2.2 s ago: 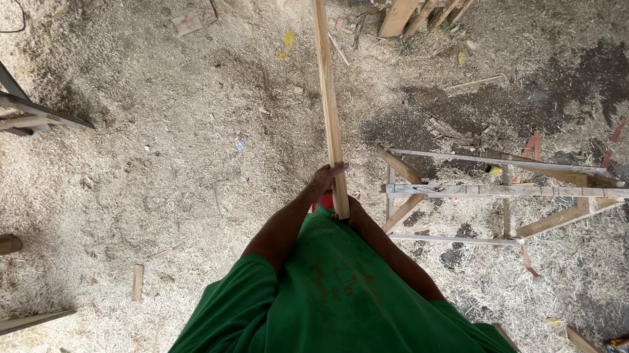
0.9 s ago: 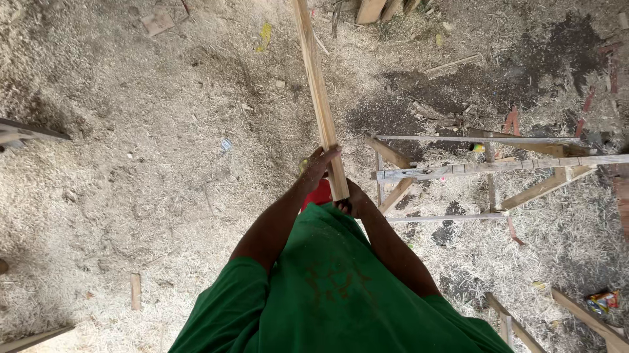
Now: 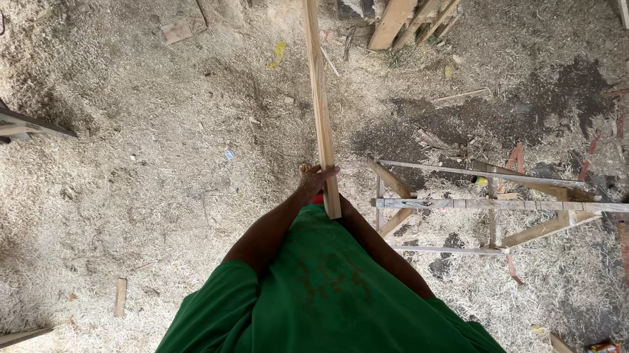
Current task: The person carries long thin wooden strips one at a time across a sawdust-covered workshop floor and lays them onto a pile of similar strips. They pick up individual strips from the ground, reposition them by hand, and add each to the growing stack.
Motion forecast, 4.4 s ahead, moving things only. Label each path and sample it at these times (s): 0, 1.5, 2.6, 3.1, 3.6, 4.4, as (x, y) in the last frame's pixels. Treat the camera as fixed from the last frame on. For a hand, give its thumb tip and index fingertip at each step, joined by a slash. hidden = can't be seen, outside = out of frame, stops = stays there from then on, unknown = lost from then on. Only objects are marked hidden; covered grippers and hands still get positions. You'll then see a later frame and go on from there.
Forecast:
long wooden strip: (320, 106) (323, 93) (324, 85) (322, 82) (321, 76) (319, 67)
left hand: (337, 167)/(336, 166) (341, 151)/(332, 152) (333, 157)/(343, 148) (341, 144)/(322, 144) (340, 139)/(327, 140) (336, 126)/(330, 129)
right hand: (325, 183)/(313, 194) (328, 189)/(320, 176) (331, 165)/(318, 165) (330, 161)/(317, 161) (331, 150)/(316, 153) (324, 139)/(309, 145)

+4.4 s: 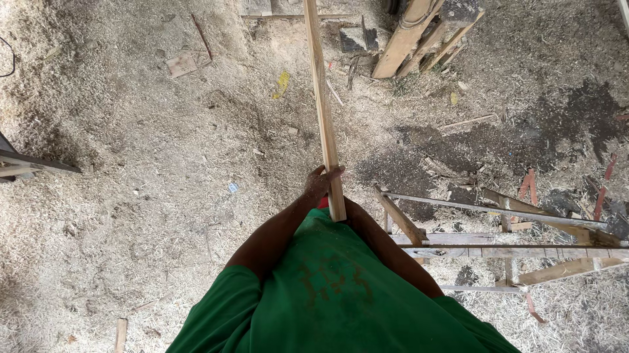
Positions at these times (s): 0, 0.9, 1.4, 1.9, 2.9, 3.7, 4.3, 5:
long wooden strip: (323, 108) (321, 93) (319, 84) (319, 78) (316, 60) (312, 47) (316, 45) (311, 37)
left hand: (342, 168)/(335, 168) (341, 153)/(333, 155) (340, 145)/(327, 147) (340, 139)/(322, 142) (336, 119)/(319, 126) (334, 112)/(321, 117) (336, 112)/(322, 119) (330, 101)/(316, 109)
right hand: (330, 182)/(314, 187) (333, 176)/(321, 177) (326, 165)/(315, 168) (324, 157)/(314, 162) (320, 137)/(310, 143) (322, 130)/(312, 137) (323, 125)/(313, 133) (318, 114)/(308, 124)

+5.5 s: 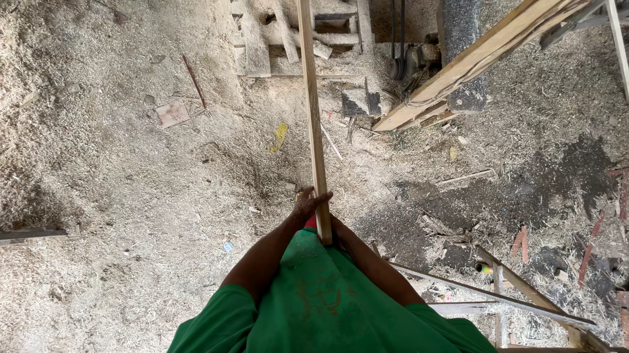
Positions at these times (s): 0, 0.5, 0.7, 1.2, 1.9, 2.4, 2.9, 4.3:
long wooden strip: (313, 121) (314, 112) (312, 110) (312, 101) (310, 89) (310, 80) (309, 72) (309, 59)
left hand: (333, 193)/(313, 187) (332, 184)/(313, 179) (331, 180)/(312, 176) (330, 172)/(311, 169) (329, 161)/(310, 159) (329, 151)/(310, 150) (328, 143)/(310, 143) (326, 124)/(308, 127)
right hand: (321, 205)/(310, 207) (321, 197)/(309, 199) (320, 193)/(308, 196) (314, 182)/(303, 188) (315, 172)/(304, 178) (315, 162)/(304, 169) (312, 152)/(300, 160) (315, 136)/(304, 149)

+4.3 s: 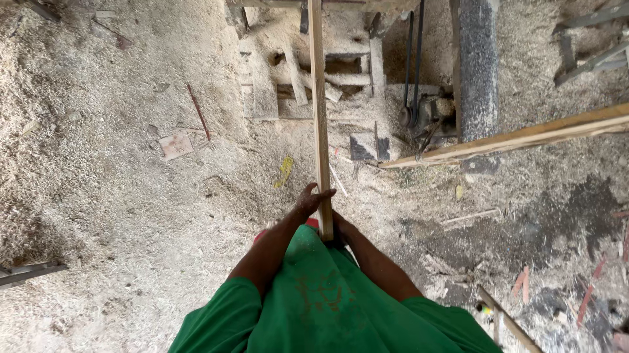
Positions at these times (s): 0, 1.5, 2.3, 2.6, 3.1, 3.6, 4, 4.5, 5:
long wooden strip: (320, 118) (318, 101) (317, 82) (316, 77) (316, 67) (315, 60) (316, 53) (314, 47) (315, 42)
left hand: (336, 189)/(316, 182) (335, 174)/(312, 168) (333, 158)/(312, 154) (332, 152)/(312, 150) (331, 144)/(311, 142) (329, 138)/(309, 137) (329, 133)/(309, 133) (328, 124)/(309, 125) (328, 118)/(309, 119)
right hand: (323, 198)/(312, 207) (318, 179)/(305, 193) (318, 166)/(306, 179) (318, 160)/(306, 174) (316, 153)/(304, 167) (315, 145)/(302, 160) (316, 139)/(301, 154) (316, 131)/(300, 148) (317, 125)/(301, 143)

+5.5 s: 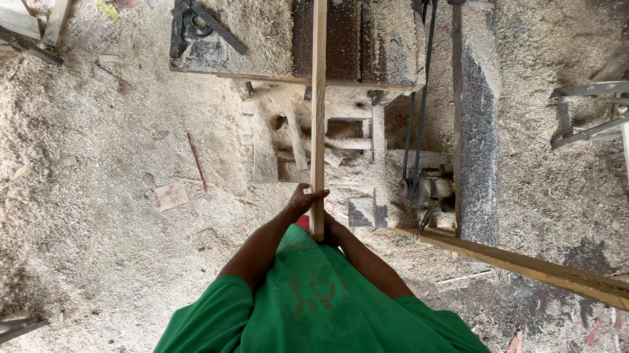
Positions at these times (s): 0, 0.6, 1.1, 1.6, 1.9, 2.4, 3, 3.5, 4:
long wooden strip: (318, 118) (319, 121) (317, 115) (317, 107) (318, 102) (318, 97) (316, 92) (319, 92) (340, 67)
left hand: (328, 192)/(308, 186) (329, 191)/(309, 185) (326, 184)/(308, 179) (326, 174)/(309, 170) (325, 170)/(309, 166) (325, 163)/(313, 160) (324, 156)/(312, 154) (328, 154)/(310, 151) (274, 112)/(276, 120)
right hand: (317, 199)/(302, 210) (317, 198)/(305, 212) (317, 192)/(304, 201) (316, 185)/(303, 193) (315, 179)/(303, 187) (313, 174)/(303, 180) (312, 164)/(301, 172) (317, 165)/(306, 178) (299, 108)/(317, 111)

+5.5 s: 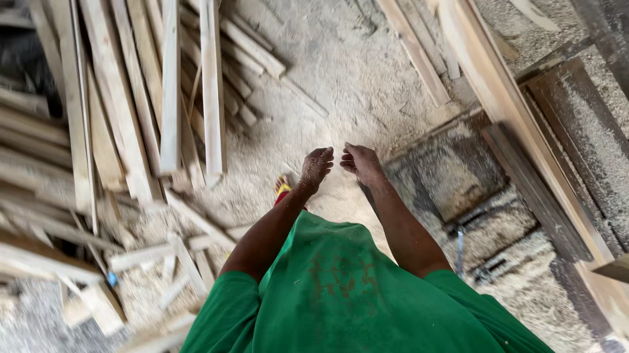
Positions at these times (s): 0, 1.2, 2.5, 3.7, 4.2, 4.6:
long wooden strip: (516, 132) (516, 132) (419, 71) (419, 62) (418, 59) (418, 55)
left hand: (331, 146)/(333, 150) outside outside outside outside outside
right hand: (345, 141)/(342, 150) outside/(418, 17) outside/(411, 14) outside outside outside

